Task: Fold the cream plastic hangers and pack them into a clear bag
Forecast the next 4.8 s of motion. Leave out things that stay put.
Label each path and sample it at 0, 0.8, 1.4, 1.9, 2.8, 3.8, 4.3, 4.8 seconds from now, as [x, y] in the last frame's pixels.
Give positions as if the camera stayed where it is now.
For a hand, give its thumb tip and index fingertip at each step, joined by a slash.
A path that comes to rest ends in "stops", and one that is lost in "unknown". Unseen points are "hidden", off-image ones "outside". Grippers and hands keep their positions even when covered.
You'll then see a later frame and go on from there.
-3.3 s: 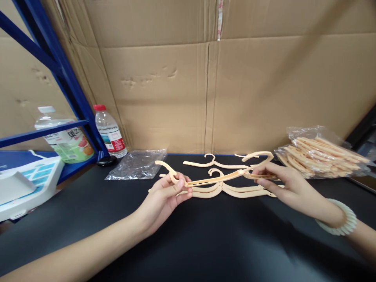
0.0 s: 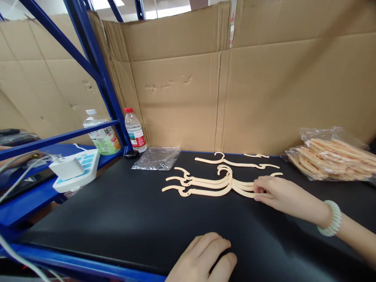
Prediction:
cream plastic folding hanger: [223, 161] [223, 161] [223, 161] [223, 161] [223, 162] [231, 152] [248, 179] [248, 181]
curved cream hanger end piece: [257, 155] [257, 155] [257, 154] [254, 149] [206, 219] [211, 218] [211, 222] [183, 204]
left hand: [228, 261]/[234, 258] [211, 232]/[204, 199] [210, 227]/[211, 202] [211, 228]/[218, 209] [202, 205]/[203, 194] [202, 223]/[216, 212] [197, 218]/[210, 210] [188, 201]/[185, 208]
right hand: [257, 194]/[261, 198] [262, 190]/[261, 193] [263, 155]/[262, 153] [253, 154]/[254, 150] [218, 165]/[218, 170] [247, 162]/[247, 162] [266, 185]/[256, 182] [264, 190]/[256, 187]

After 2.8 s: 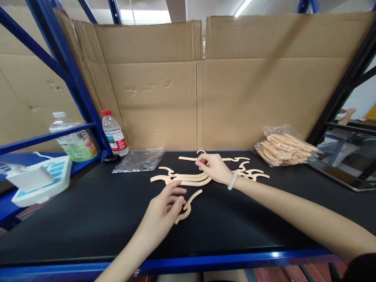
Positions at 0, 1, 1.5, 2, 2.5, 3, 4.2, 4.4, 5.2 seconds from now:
cream plastic folding hanger: [203, 159] [210, 149] [223, 170] [222, 171] [222, 174] [221, 176] [223, 181] [223, 185] [217, 195]
curved cream hanger end piece: [187, 207] [192, 205] [192, 210] [165, 197] [153, 192] [142, 205] [157, 191] [157, 190] [146, 192]
left hand: [184, 195]/[185, 186] [184, 211]/[196, 199] [180, 208]/[192, 200] [171, 192]/[168, 199] [169, 190]/[163, 189] [168, 191]/[166, 190] [171, 192]/[168, 199] [170, 193]/[167, 198] [166, 191]/[158, 199]
right hand: [198, 161]/[198, 166] [222, 156]/[221, 156] [234, 173]/[227, 171] [232, 176]/[227, 175] [230, 181]/[226, 179] [229, 183]/[224, 180] [230, 186]/[226, 182] [230, 187]/[227, 186] [229, 196]/[220, 194]

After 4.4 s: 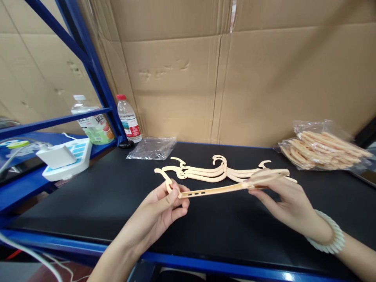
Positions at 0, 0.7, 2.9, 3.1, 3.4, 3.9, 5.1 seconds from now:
cream plastic folding hanger: [224, 167] [224, 167] [224, 167] [224, 167] [224, 167] [224, 167] [223, 149]
cream plastic folding hanger: [243, 186] [235, 195] [226, 178] [227, 177] [227, 177] [226, 177] [223, 155]
cream plastic folding hanger: [226, 175] [226, 175] [226, 175] [226, 175] [226, 175] [226, 175] [224, 153]
cream plastic folding hanger: [225, 171] [225, 171] [225, 171] [225, 171] [225, 171] [225, 171] [223, 150]
curved cream hanger end piece: [168, 182] [157, 183] [175, 171] [175, 171] hidden hidden hidden
left hand: [183, 188]/[178, 192] [179, 185]/[169, 192] unknown
right hand: [252, 189]/[250, 188] [250, 200]/[241, 197] [237, 189]/[233, 170] [231, 190]/[229, 169] [237, 187]/[234, 168] [275, 188]/[271, 181] [232, 165]/[232, 152]

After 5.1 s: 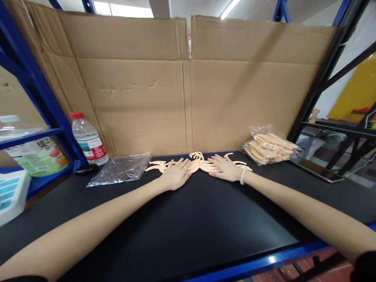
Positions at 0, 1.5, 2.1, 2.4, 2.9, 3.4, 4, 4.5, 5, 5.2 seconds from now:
cream plastic folding hanger: [199, 165] [201, 166] [201, 168] [202, 164] [210, 153] [203, 163] [194, 162] [194, 161] [194, 161] [198, 173]
left hand: [191, 173]/[193, 162] [192, 200]/[201, 192] [191, 201]/[199, 196] [191, 200]/[199, 195] [176, 181]/[176, 173] [175, 180]/[171, 171] [179, 178]/[179, 173] [178, 176]/[175, 172] [179, 175]/[174, 171] [179, 174]/[172, 170]
right hand: [209, 173]/[207, 160] [216, 175]/[214, 173] [217, 172]/[216, 175] [216, 172]/[217, 175] [225, 164]/[225, 164] [220, 173]/[217, 170] [224, 169]/[221, 170] [234, 170]/[224, 168] [220, 169]/[216, 163] [222, 167]/[218, 162]

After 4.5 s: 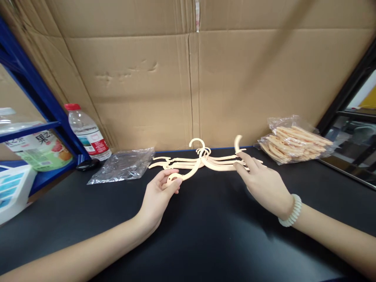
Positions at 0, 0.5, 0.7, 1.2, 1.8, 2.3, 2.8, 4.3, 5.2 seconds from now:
cream plastic folding hanger: [202, 160] [202, 160] [206, 174] [204, 207] [207, 209] [207, 210] [209, 207] [206, 198] [205, 197]
left hand: [183, 178]/[179, 172] [185, 178]/[179, 171] [184, 176]/[176, 170] [196, 186]/[193, 182] [200, 191]/[194, 191] [201, 194]/[196, 194] [200, 196]/[205, 187] [198, 212]/[206, 197] [192, 203]/[199, 196]
right hand: [250, 171]/[238, 168] [234, 171]/[229, 162] [236, 168]/[231, 162] [220, 195]/[218, 191] [223, 213]/[207, 196] [225, 211]/[210, 200] [224, 214]/[205, 189] [230, 197]/[209, 194] [229, 200]/[208, 195]

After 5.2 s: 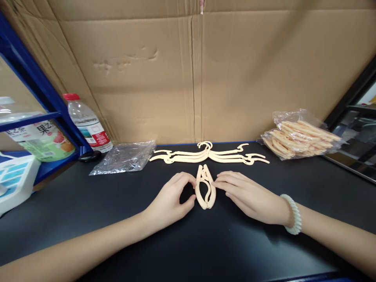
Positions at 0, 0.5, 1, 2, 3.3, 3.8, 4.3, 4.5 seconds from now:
cream plastic folding hanger: [209, 157] [209, 157] [209, 157] [209, 157] [209, 157] [209, 154] [224, 130] [213, 146]
left hand: [192, 195]/[199, 188] [192, 194]/[199, 187] [191, 193]/[197, 186] [193, 187]/[196, 181] [185, 181]/[191, 177] [185, 180]/[190, 177] [174, 169]/[172, 155] [176, 168]/[175, 154]
right hand: [229, 193]/[208, 187] [229, 194]/[208, 186] [227, 196]/[208, 184] [227, 196]/[209, 182] [242, 164]/[233, 160] [235, 162]/[237, 165] [252, 147]/[249, 145] [248, 158]/[241, 157]

